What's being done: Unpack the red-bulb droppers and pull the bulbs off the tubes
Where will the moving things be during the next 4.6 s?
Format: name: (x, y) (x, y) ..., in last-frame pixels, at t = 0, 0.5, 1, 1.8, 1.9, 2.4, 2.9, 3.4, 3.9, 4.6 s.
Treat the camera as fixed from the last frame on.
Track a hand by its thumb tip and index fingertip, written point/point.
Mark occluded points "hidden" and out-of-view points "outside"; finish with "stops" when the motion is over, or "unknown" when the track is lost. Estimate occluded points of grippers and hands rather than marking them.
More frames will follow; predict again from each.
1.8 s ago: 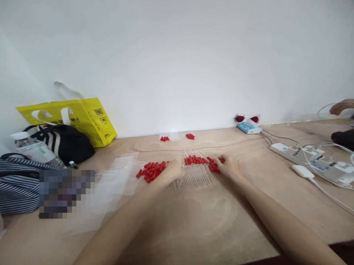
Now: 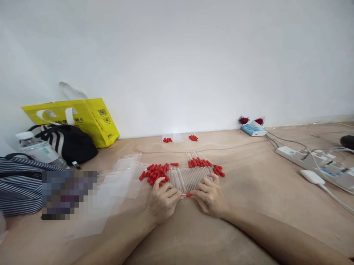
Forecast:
red rubber bulb: (189, 195) (205, 182) (216, 161) (217, 166) (217, 168) hidden hidden hidden hidden hidden
clear dropper tube: (181, 196) (177, 191) (183, 168) (184, 172) (184, 177) (184, 177) hidden hidden hidden hidden
red rubber bulb: hidden hidden hidden (209, 163) (209, 163) (208, 163) (197, 190) (190, 195) (191, 198) (208, 172)
clear dropper tube: hidden hidden hidden hidden hidden (204, 156) (185, 189) (184, 196) (185, 198) (172, 181)
left hand: (181, 194)/(181, 197) (174, 191)/(175, 194) (185, 169)/(185, 172) (185, 170)/(184, 165) (184, 175)/(185, 170) (175, 190)/(176, 193) (178, 191)/(181, 182) (183, 195)/(184, 196) (183, 196)/(184, 198) (170, 185)/(174, 185)
right hand: (194, 195)/(190, 195) (206, 185)/(202, 185) (217, 161)/(220, 164) (217, 161)/(219, 166) (215, 160)/(217, 165) (206, 160)/(210, 162) (197, 191)/(198, 192) (190, 196)/(191, 194) (192, 199)/(194, 199) (207, 173)/(207, 174)

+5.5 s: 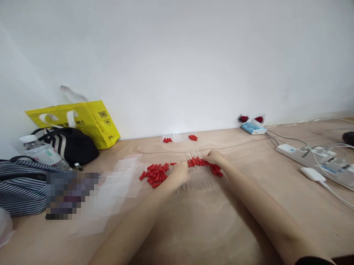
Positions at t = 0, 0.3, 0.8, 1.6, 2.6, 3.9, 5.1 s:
red rubber bulb: (206, 163) (207, 163) (199, 180) (191, 197) (220, 160) hidden hidden
clear dropper tube: (201, 155) (202, 155) (189, 182) (184, 197) (187, 168) (184, 178) hidden
red rubber bulb: hidden hidden hidden hidden (203, 162) (203, 161) (191, 192)
clear dropper tube: hidden hidden hidden hidden hidden (199, 155) (186, 192)
left hand: (186, 173)/(191, 168) (179, 178)/(181, 176) (178, 187)/(179, 176) (184, 195)/(186, 197) (186, 166)/(191, 166) (173, 187)/(175, 189) (187, 192)/(187, 193)
right hand: (203, 159)/(207, 162) (204, 159)/(206, 161) (200, 181)/(200, 184) (193, 198)/(192, 197) (219, 159)/(222, 164) (203, 161)/(205, 162) (193, 193)/(193, 193)

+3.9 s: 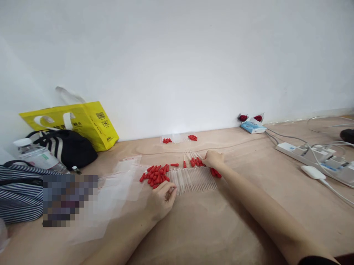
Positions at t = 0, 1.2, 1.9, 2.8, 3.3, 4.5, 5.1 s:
red rubber bulb: (204, 162) (193, 194) (197, 192) (225, 168) (223, 171) hidden hidden
clear dropper tube: (200, 155) (187, 194) (186, 194) (192, 167) (189, 176) hidden hidden
red rubber bulb: hidden (201, 163) (201, 163) (201, 163) (201, 163) (197, 177) (191, 194)
clear dropper tube: hidden hidden hidden hidden hidden (187, 175) (184, 195)
left hand: (174, 189)/(176, 191) (189, 193)/(188, 195) (181, 192)/(182, 194) (195, 167)/(196, 166) (192, 169)/(192, 169) (177, 192)/(179, 180) (184, 194)/(184, 196)
right hand: (204, 162)/(206, 162) (195, 195)/(194, 194) (201, 193)/(199, 194) (222, 168)/(225, 172) (221, 170)/(224, 173) (202, 179)/(203, 180) (191, 195)/(190, 193)

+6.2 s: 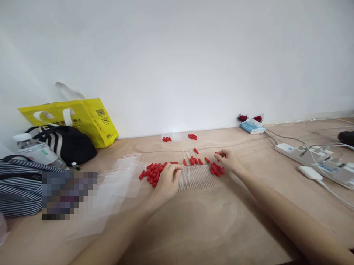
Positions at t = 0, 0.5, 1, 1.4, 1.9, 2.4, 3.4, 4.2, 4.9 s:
clear dropper tube: (180, 171) (190, 172) hidden hidden hidden hidden hidden hidden hidden
red rubber bulb: (196, 151) (196, 151) (195, 150) (207, 154) hidden hidden hidden hidden hidden
red rubber bulb: (184, 162) (184, 163) (183, 163) (183, 163) (179, 176) (172, 197) (179, 201) (140, 179) (142, 178)
clear dropper tube: (184, 155) (183, 154) (182, 154) (182, 154) (182, 150) (185, 191) (186, 200) (194, 177) hidden
left hand: (179, 170)/(183, 170) (191, 172)/(191, 166) (187, 168)/(186, 164) (185, 161)/(181, 161) (180, 157)/(179, 159) (177, 195)/(177, 197) (178, 201)/(176, 207) (143, 180)/(140, 178) (152, 184)/(152, 179)
right hand: (214, 157)/(214, 159) (209, 157)/(216, 162) (195, 151)/(199, 154) (210, 157)/(214, 159) (212, 155)/(214, 161) (191, 193)/(196, 185) (191, 201)/(190, 200) (196, 174)/(193, 173) (205, 184)/(202, 170)

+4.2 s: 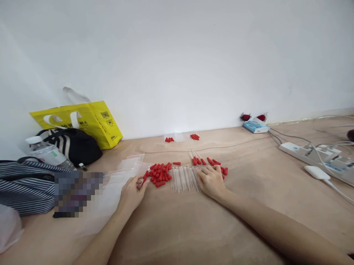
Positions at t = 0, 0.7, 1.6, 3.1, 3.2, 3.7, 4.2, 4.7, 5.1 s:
red rubber bulb: (194, 162) (194, 162) (188, 159) (162, 183) (151, 173) (144, 178) (143, 184) hidden hidden
clear dropper tube: hidden (191, 154) (190, 154) (199, 178) (201, 170) (207, 174) hidden hidden hidden
red rubber bulb: hidden hidden hidden (203, 161) (203, 161) (203, 161) (203, 161) (202, 160) (196, 192)
clear dropper tube: hidden hidden hidden (198, 154) (198, 154) (198, 154) (198, 154) (198, 152) (185, 195)
left hand: (147, 180)/(145, 178) (156, 184)/(156, 179) (190, 161)/(187, 165) (160, 186)/(163, 184) (150, 178)/(152, 175) (145, 177)/(142, 180) (141, 175)/(141, 178) (147, 176)/(147, 176) (180, 197)/(181, 187)
right hand: (199, 174)/(196, 173) (208, 184)/(205, 170) (211, 179)/(210, 178) (201, 180)/(199, 180) (206, 172)/(204, 171) (208, 172)/(206, 171) (205, 163)/(207, 166) (202, 157)/(204, 158) (199, 189)/(197, 191)

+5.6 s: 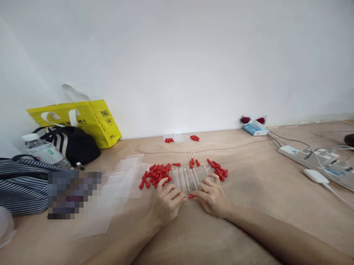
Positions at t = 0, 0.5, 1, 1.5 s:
red rubber bulb: (191, 197) (202, 187) (222, 157) (213, 158)
clear dropper tube: (185, 197) (177, 189) (196, 169) (194, 167)
left hand: (185, 195)/(185, 198) (173, 189)/(175, 192) (199, 169)/(200, 171) (197, 169)/(195, 167)
right hand: (195, 195)/(192, 195) (206, 185)/(200, 184) (219, 160)/(220, 161) (212, 157)/(213, 160)

